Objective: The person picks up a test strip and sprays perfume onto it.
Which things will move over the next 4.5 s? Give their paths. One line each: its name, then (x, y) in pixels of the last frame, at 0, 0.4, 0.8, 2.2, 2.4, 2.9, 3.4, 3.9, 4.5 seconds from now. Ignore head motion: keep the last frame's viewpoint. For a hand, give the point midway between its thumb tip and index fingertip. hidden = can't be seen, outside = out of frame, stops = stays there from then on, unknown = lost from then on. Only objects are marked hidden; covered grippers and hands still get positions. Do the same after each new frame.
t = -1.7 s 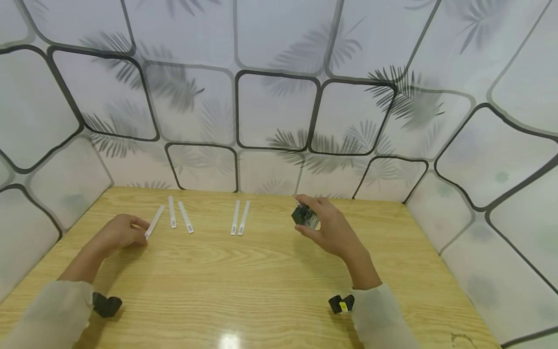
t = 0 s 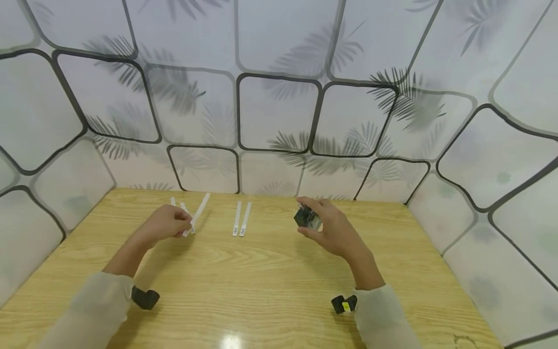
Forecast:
white paper test strip: (198, 214) (216, 212) (238, 211) (277, 219) stops
left hand: (192, 225) (211, 222) (230, 221) (267, 231) stops

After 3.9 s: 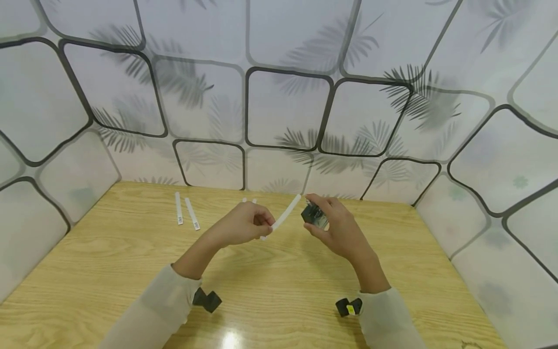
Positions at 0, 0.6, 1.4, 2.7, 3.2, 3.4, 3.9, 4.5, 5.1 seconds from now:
white paper test strip: (284, 215) (284, 216) (281, 215) (263, 217) stops
left hand: (272, 229) (272, 229) (271, 228) (260, 224) (260, 225) (259, 226) (257, 224) (246, 217) (224, 216)

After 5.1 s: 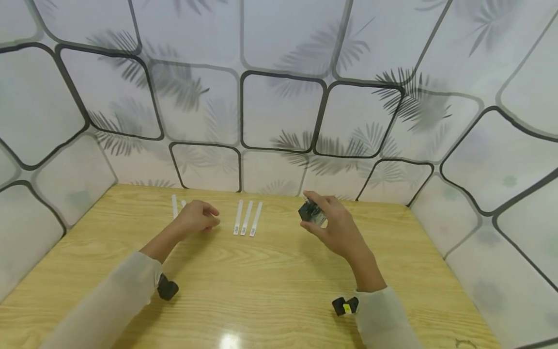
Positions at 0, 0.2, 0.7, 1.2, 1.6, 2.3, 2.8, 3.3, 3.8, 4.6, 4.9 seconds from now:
white paper test strip: (174, 207) (174, 207) (174, 207) (175, 210) (172, 211) (172, 211) (172, 212) (175, 211) (184, 209) (220, 207) (232, 213)
left hand: (220, 218) (209, 216) (188, 215) (181, 217) (171, 217) (168, 217) (169, 220) (171, 217) (180, 213) (214, 214) (225, 218)

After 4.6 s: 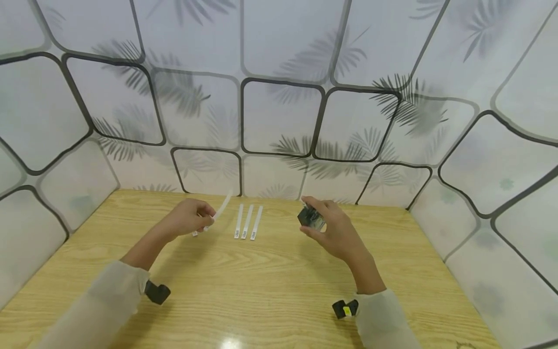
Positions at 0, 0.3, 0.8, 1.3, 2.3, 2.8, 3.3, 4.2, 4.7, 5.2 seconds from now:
white paper test strip: (221, 209) (234, 213) (253, 218) (265, 221) (272, 225) (271, 224) (270, 225) (247, 217) (233, 216) (228, 222)
left hand: (215, 218) (226, 221) (241, 228) (251, 233) (258, 235) (257, 235) (256, 236) (239, 224) (229, 222) (227, 224)

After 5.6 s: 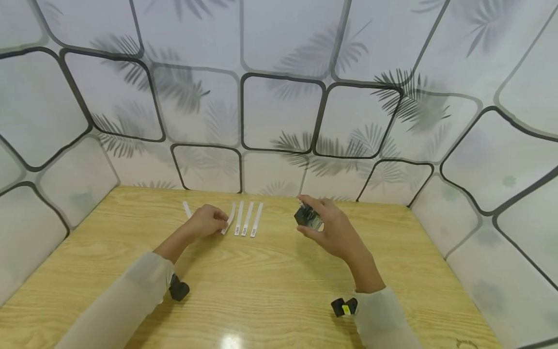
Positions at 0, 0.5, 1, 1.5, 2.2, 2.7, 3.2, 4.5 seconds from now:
white paper test strip: (187, 209) (187, 209) (187, 209) (187, 209) (188, 212) (188, 214) (187, 214) (177, 216)
left hand: (228, 222) (227, 225) (226, 224) (224, 224) (206, 220) (199, 221) (194, 224) (167, 226)

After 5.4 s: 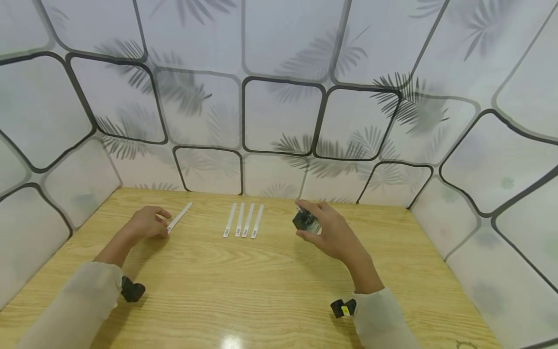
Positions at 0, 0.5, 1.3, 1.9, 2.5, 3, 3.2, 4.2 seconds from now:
white paper test strip: (180, 216) (181, 216) (188, 218) (213, 219) (238, 221) (259, 221) (265, 223) (271, 222)
left hand: (170, 227) (169, 227) (180, 226) (205, 226) (228, 229) (245, 233) (253, 233) (258, 233)

